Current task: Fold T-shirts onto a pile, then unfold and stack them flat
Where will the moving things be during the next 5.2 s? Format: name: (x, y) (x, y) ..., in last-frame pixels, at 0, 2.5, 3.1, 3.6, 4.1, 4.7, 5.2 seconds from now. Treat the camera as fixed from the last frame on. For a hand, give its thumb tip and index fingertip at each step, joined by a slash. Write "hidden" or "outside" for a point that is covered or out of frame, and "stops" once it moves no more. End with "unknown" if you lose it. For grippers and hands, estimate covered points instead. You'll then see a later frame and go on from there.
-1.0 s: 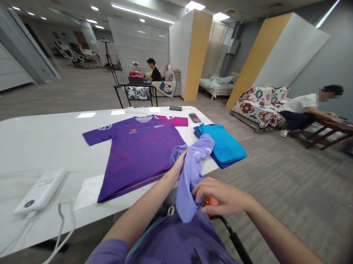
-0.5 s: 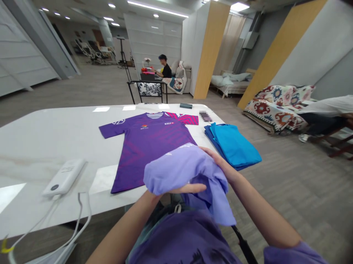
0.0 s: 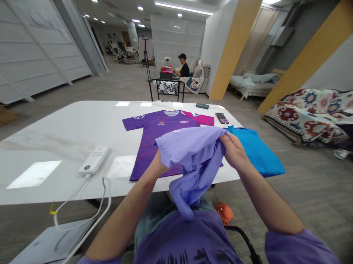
lavender printed T-shirt: (193, 158) (158, 164) (179, 162) (184, 160) (172, 135) (172, 134) (175, 136)
left hand: (192, 152)/(188, 139) (131, 133)/(137, 137) (161, 161)/(159, 159) unknown
right hand: (216, 131)/(210, 136) (174, 156)/(177, 155) (202, 126)/(199, 125) (225, 118)/(221, 116) (192, 100)/(199, 95) (204, 155)/(204, 156) (221, 157)/(222, 159)

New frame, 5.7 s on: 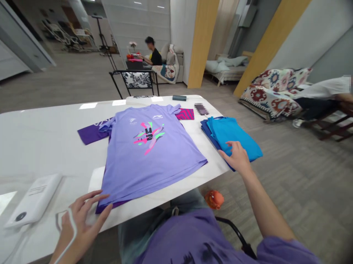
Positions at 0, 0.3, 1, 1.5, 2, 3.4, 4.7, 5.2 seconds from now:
blue T-shirt with white PEAK logo: (234, 136) (235, 137) (223, 152) (222, 146) (229, 104) (176, 159) (151, 138) (152, 142)
left hand: (111, 205)/(111, 196) (150, 183)/(149, 176) (163, 180)/(163, 172) (163, 166)/(163, 158) (212, 128)/(209, 113) unknown
right hand: (221, 151)/(225, 145) (229, 150)/(228, 151) (226, 140)/(230, 138) (234, 115)/(234, 116) unknown

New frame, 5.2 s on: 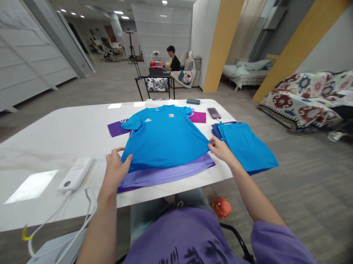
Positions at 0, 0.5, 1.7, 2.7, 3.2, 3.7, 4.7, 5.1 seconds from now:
blue T-shirt with white PEAK logo: (164, 138) (190, 161) stops
blue T-shirt with white PEAK logo: (249, 147) (247, 143) (231, 157) (275, 69) (186, 118) (154, 135) (165, 135) (165, 135)
turquoise T-shirt with green PEAK logo: hidden hidden (251, 147) (251, 147) (251, 147) (251, 147) (243, 141) (243, 154)
left hand: (133, 154)/(125, 150) (149, 166)/(145, 160) (168, 165)/(166, 161) (173, 89)/(174, 91) unknown
right hand: (207, 145)/(208, 144) (239, 153)/(240, 154) (242, 158)/(246, 154) unknown

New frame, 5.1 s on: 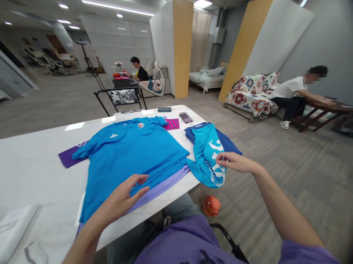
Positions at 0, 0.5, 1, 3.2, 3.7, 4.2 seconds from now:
turquoise T-shirt with green PEAK logo: (210, 154) (207, 156) (196, 120) (74, 118) (129, 157) (130, 156)
dark blue polo shirt: (227, 143) (227, 143) (227, 143) (227, 143) (227, 143) (201, 142)
left hand: (148, 189)/(149, 179) (134, 186)/(137, 179) (181, 123)/(173, 115) outside (96, 125)/(84, 123) (136, 160)/(137, 155)
right hand: (218, 164)/(217, 165) (207, 124)/(209, 126) (198, 48)/(198, 51) outside (159, 110)/(163, 108) (208, 143)/(210, 145)

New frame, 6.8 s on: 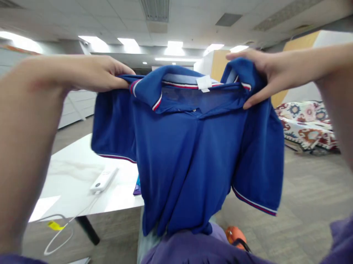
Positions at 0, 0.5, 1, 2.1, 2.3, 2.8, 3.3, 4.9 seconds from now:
dark blue polo shirt: (185, 150) (166, 138) (171, 155) (167, 163) stops
blue Yantai Marathon T-shirt: hidden (241, 166) (241, 166) (237, 174) (237, 172) (239, 162) (224, 145) hidden
left hand: (136, 82)/(134, 88) (118, 85)/(117, 95) (149, 112)/(143, 113) (166, 186)/(169, 176) (164, 184)/(167, 176) (182, 168)/(182, 163) (220, 107)/(225, 119) unknown
right hand: (250, 103)/(221, 64) (221, 73)/(219, 80) (187, 106)/(190, 107) (240, 165)/(239, 167) (238, 150)/(241, 152) (236, 134)/(234, 135) (222, 109)/(219, 98) unknown

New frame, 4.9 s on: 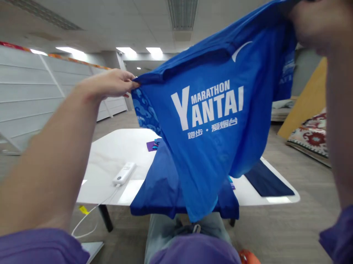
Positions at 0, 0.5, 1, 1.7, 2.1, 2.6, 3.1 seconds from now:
blue Yantai Marathon T-shirt: hidden hidden (179, 150) (186, 159) stops
navy T-shirt: (268, 180) (268, 180) (268, 180) (268, 180) (268, 180) (260, 189) (262, 192)

